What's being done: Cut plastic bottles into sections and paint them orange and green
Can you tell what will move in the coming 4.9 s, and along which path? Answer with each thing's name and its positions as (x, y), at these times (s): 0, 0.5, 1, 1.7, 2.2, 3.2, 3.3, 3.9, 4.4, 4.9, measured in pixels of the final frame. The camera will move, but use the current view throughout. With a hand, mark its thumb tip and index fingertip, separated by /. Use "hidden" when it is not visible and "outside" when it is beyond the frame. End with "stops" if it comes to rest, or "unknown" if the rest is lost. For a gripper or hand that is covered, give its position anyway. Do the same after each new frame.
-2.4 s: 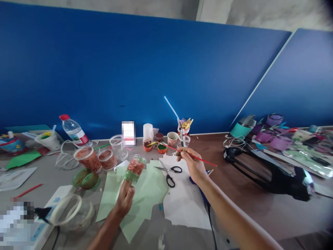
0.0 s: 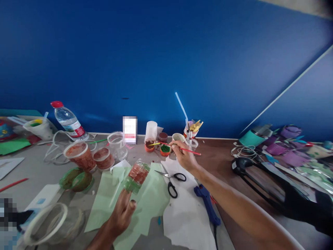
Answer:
long red paintbrush: (184, 149) (185, 148) (183, 149) (188, 158) stops
small yellow paintbrush: (155, 144) (155, 144) (155, 144) (155, 144) (156, 144) (158, 143) (157, 143) (157, 151) (150, 170) (148, 179)
right hand: (173, 146)/(168, 146) (177, 145)/(173, 147) (180, 148)/(176, 151) (189, 142)/(184, 142) (162, 145)/(159, 142) (164, 141)/(163, 143) (164, 142)/(163, 144) (172, 154)/(164, 154) (168, 177)/(158, 177) (163, 190)/(152, 185)

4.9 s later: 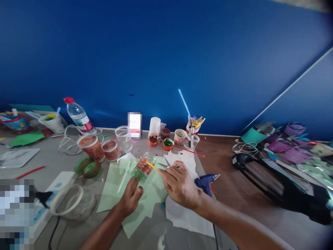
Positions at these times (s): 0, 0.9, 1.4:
small yellow paintbrush: (152, 166) (161, 169) (164, 168)
right hand: (166, 176)/(157, 172) (174, 178)/(166, 175) (173, 174)/(168, 172)

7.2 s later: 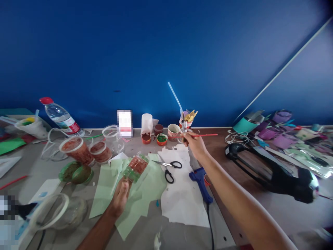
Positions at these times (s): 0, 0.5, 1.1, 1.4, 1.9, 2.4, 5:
long red paintbrush: (197, 135) (190, 152) (186, 162) (182, 165) (187, 168) stops
right hand: (183, 134)/(181, 137) (191, 148)/(186, 150) (189, 162)/(185, 162) (186, 165)/(181, 165) (186, 168)/(181, 167) stops

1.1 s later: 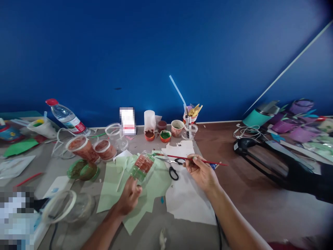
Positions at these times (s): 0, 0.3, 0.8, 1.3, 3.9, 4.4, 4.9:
left hand: (139, 185)/(145, 170) (144, 190)/(149, 176) (145, 188)/(148, 174) (149, 191)/(145, 190) (130, 182)/(140, 168) (144, 185)/(144, 177) unknown
right hand: (193, 159)/(189, 158) (190, 162)/(185, 162) (190, 165)/(185, 164) (189, 165)/(183, 164) (189, 164)/(184, 163) (191, 163)/(186, 163) (191, 162)/(185, 162)

